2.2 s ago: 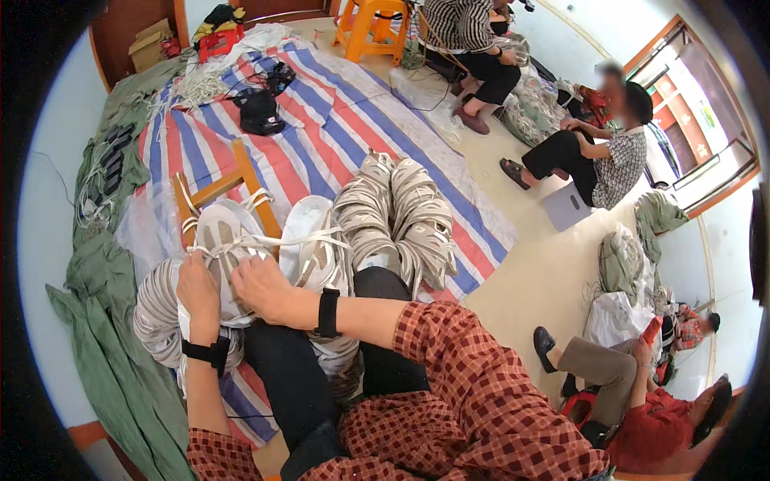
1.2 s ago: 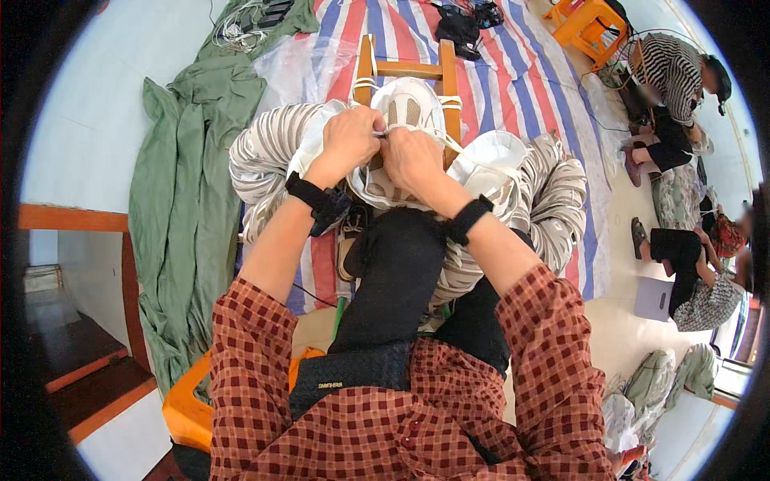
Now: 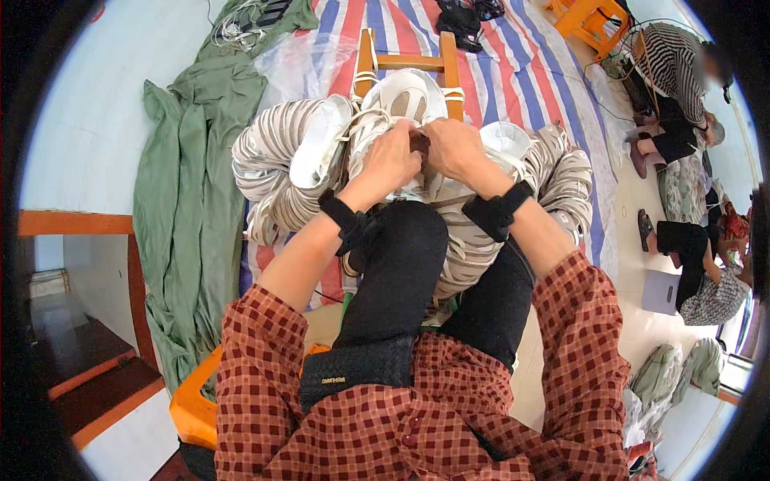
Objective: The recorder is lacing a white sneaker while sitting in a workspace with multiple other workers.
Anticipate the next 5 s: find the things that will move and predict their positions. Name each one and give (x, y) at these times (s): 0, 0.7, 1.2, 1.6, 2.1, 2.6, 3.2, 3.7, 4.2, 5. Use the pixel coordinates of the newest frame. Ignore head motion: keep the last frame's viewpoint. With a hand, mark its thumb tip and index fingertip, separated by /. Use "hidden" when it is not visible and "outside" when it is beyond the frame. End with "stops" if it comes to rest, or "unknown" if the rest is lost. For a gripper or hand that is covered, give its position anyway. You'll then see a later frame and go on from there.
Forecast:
white shoelace: (409, 127) (415, 130) (407, 117) (419, 121) (421, 124) (389, 183) (383, 207) (380, 210) (392, 153) (407, 117)
left hand: (414, 150)/(411, 137) (413, 151)/(406, 158) (406, 173)/(408, 170) (406, 118)/(403, 118) (404, 145)/(410, 133) (365, 337)/(371, 334) (314, 424)/(322, 439) (308, 455)/(315, 457) (355, 151)/(352, 160) (392, 102)/(391, 106)
right hand: (431, 144)/(432, 138) (432, 147)/(431, 143) (427, 123)/(424, 125) (441, 121)/(436, 120) (434, 132)/(426, 136) (407, 198)/(406, 196) (439, 123)/(442, 119) (422, 136)/(422, 130) (441, 109)/(442, 97) (424, 127)/(429, 132)

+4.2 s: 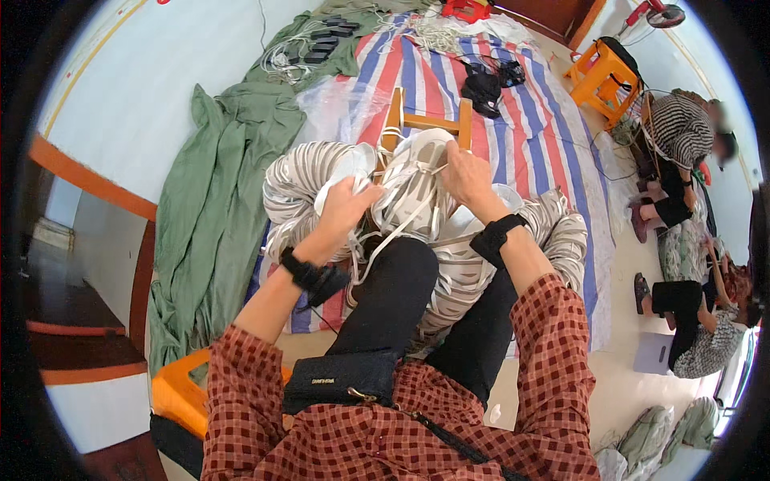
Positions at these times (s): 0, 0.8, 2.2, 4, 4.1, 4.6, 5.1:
white shoelace: (403, 198) (419, 170) (406, 169) (402, 244) (399, 244) (404, 204) (415, 111)
left hand: (373, 191)/(370, 199) (409, 156)/(408, 158) (378, 155)/(369, 154) (260, 474)/(273, 469) outside/(269, 479) unknown
right hand: (449, 166)/(452, 156) (432, 180)/(437, 185) (430, 185)/(439, 193) (430, 143)/(445, 150) (428, 144)/(444, 150) (451, 170)/(454, 168) (413, 206)/(420, 166)

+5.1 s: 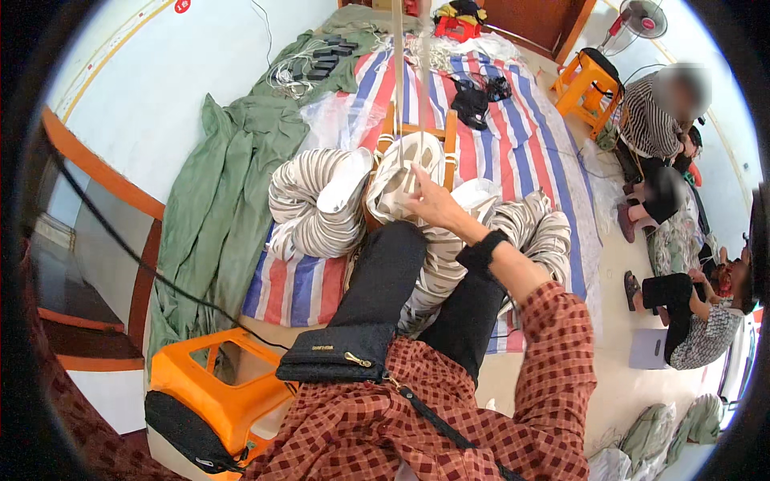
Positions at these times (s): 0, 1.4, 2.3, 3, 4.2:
white shoelace: (401, 108) (454, 198) (433, 199) (438, 193) (414, 186)
left hand: outside outside/(520, 480) outside (451, 226)/(453, 223) (390, 191)/(387, 194)
right hand: (404, 202)/(410, 170) (571, 277)/(565, 287) (551, 249)/(545, 257) (582, 289)/(574, 295) (443, 210)/(448, 215)

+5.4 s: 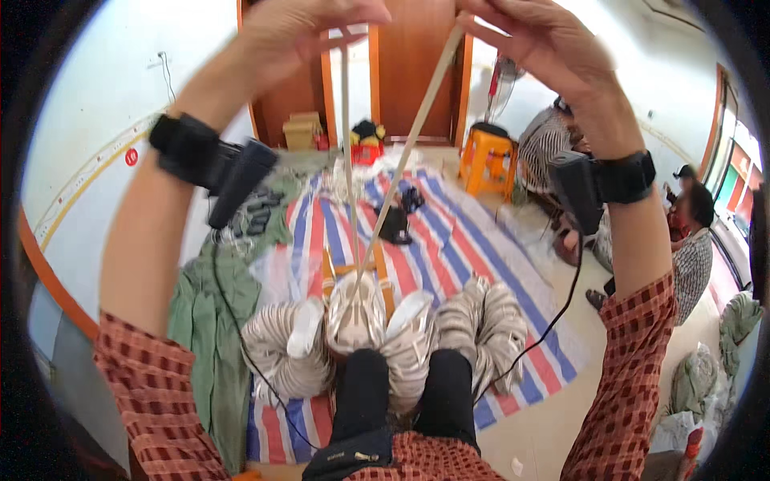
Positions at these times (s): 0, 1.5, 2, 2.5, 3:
white shoelace: (383, 210) (415, 124) (406, 157) (418, 172) (409, 189)
left hand: outside outside outside/(414, 15) (404, 53)/(414, 72) (415, 41)/(417, 52)
right hand: outside outside (419, 22)/(423, 8) (431, 28)/(424, 25) (430, 31)/(425, 36)

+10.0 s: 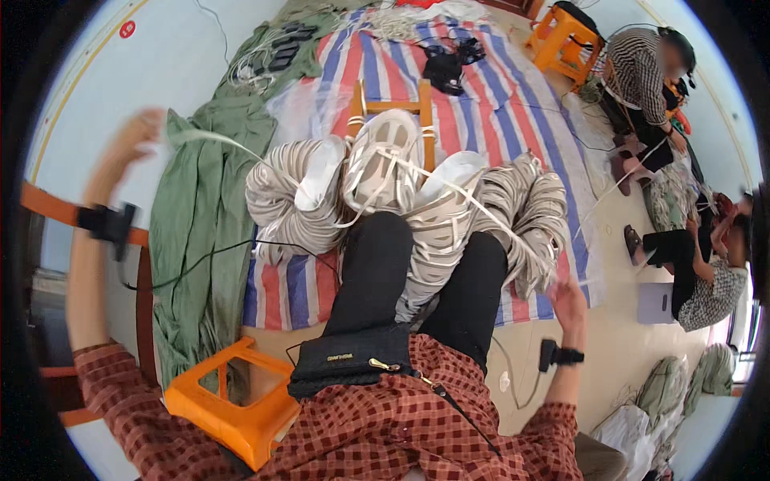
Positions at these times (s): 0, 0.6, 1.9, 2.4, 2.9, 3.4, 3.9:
white shoelace: (403, 164) (392, 167) (466, 188) (423, 178) (451, 190) (380, 162) (381, 162)
left hand: (115, 195)/(123, 178) (372, 169)/(370, 162) (148, 228)/(141, 206) unknown
right hand: (557, 276)/(551, 279) (421, 183)/(427, 184) (604, 293)/(604, 285) (590, 319)/(588, 313) (578, 318)/(575, 313) (406, 214)/(399, 209) (401, 167)/(402, 167)

